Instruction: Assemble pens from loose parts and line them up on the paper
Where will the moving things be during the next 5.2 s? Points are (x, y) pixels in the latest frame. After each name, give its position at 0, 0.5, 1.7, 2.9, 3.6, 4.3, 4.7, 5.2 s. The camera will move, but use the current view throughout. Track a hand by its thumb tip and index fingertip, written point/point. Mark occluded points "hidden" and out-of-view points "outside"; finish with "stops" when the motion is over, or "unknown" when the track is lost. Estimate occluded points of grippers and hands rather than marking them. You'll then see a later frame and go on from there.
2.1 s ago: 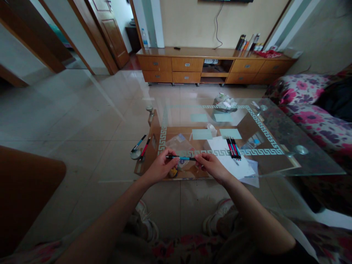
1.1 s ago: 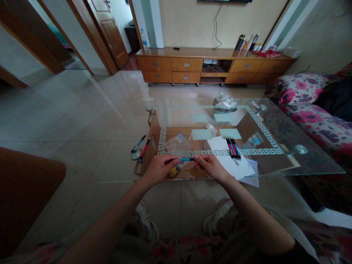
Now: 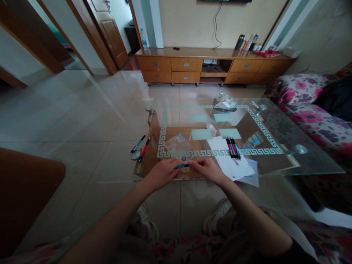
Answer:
blue and black pen barrel: (178, 167) (180, 166) (181, 161) (177, 165) (178, 164) (169, 167) (166, 163) (167, 162)
black pen grip with tip: (188, 166) (187, 165) (189, 159) (203, 157) (201, 162) hidden hidden hidden
white pen refill: hidden hidden hidden (187, 160) (190, 157) (196, 155) (196, 160) (193, 158)
left hand: (180, 170)/(185, 165) (179, 168)/(183, 166) (176, 165)/(184, 159) (183, 166)/(188, 160) (184, 165)/(188, 157) (172, 158)/(174, 156) (170, 157)/(172, 156) (169, 155)/(168, 151)
right hand: (190, 162)/(192, 172) (188, 165)/(190, 165) (193, 159)/(194, 157) (193, 159)/(192, 157) (188, 162)/(187, 163) (196, 154)/(197, 158) (197, 158)/(198, 162) (197, 156)/(198, 158)

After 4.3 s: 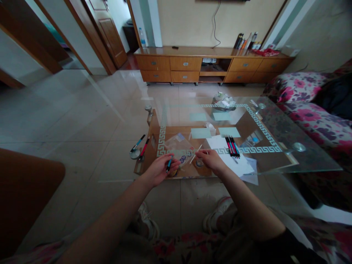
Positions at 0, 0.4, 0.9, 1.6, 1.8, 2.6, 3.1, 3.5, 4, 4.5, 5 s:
blue and black pen barrel: (169, 166) (166, 161) (167, 161) (165, 153) (165, 153) (166, 160) stops
left hand: (172, 157)/(174, 155) (170, 156)/(172, 155) (169, 154)/(168, 150) (167, 154)/(167, 153) (168, 154)/(167, 152) (165, 153)/(167, 149) (168, 168)/(163, 153) (171, 169)/(167, 148) (168, 174)/(166, 150) (168, 173)/(168, 149) (169, 166)/(168, 149)
right hand: (196, 152)/(197, 157) (197, 157)/(197, 160) (196, 155)/(197, 156) (196, 156)/(198, 157) (199, 151)/(200, 154) (205, 158)/(202, 151) (207, 165)/(204, 151) (206, 165)/(204, 153) (201, 174)/(199, 168) (203, 168)/(205, 169) (200, 165)/(200, 166)

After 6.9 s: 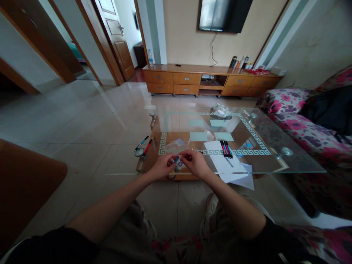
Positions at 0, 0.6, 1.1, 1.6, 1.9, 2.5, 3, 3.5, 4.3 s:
right hand: (181, 159)/(179, 157) (183, 155)/(181, 155) (182, 157)/(180, 157) (182, 158)/(179, 157) (191, 152)/(189, 149) (203, 156)/(203, 150) (203, 156)/(203, 150) (202, 156)/(203, 150) (201, 156)/(199, 151)

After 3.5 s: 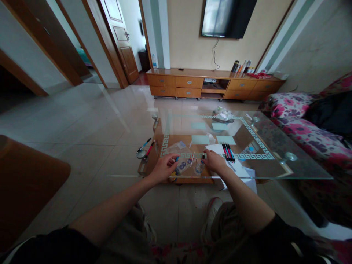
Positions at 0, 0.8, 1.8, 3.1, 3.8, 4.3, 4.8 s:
blue and black pen barrel: (176, 159) (175, 159) (176, 160) (178, 169) stops
white pen refill: (193, 160) (193, 160) (193, 160) (190, 161) (189, 158) (187, 155) (184, 156)
left hand: (178, 163)/(180, 157) (178, 162)/(178, 156) (178, 164)/(179, 157) (182, 165)/(180, 161) (183, 167)/(182, 162) (184, 170)/(183, 165) (184, 170)/(182, 166)
right hand: (204, 160)/(205, 153) (203, 159)/(201, 155) (203, 160)/(198, 153) (192, 156)/(195, 154) (188, 152)/(190, 156) (188, 149)/(189, 150) (188, 150)/(189, 150)

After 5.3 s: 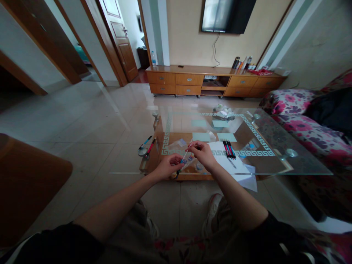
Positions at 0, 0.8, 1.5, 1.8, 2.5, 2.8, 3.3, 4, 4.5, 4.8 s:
left hand: (185, 166)/(183, 161) (185, 164)/(185, 160) (185, 164)/(185, 162) (184, 162)/(184, 164) stops
right hand: (188, 148)/(189, 148) (186, 152)/(186, 156) (186, 156)/(189, 160) (183, 157)/(188, 162) (199, 159)/(198, 157) (199, 159)/(197, 157) (199, 159)/(199, 158) (189, 152)/(189, 152) stops

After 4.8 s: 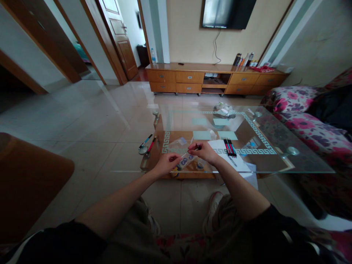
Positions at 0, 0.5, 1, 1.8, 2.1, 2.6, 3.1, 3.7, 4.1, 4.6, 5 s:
black pen grip with tip: (197, 147) (196, 150) (194, 152) (193, 153) (194, 153) (193, 149) (191, 147) (186, 152) (184, 154) stops
right hand: (189, 153)/(189, 150) (188, 155)/(188, 152) (187, 157)/(185, 155) (185, 158)/(185, 156) (185, 156)/(184, 153) (193, 142)/(190, 143) (192, 142)/(192, 142) (188, 151)/(189, 146) (188, 152)/(188, 150) (188, 150)/(193, 161) (188, 152)/(193, 161)

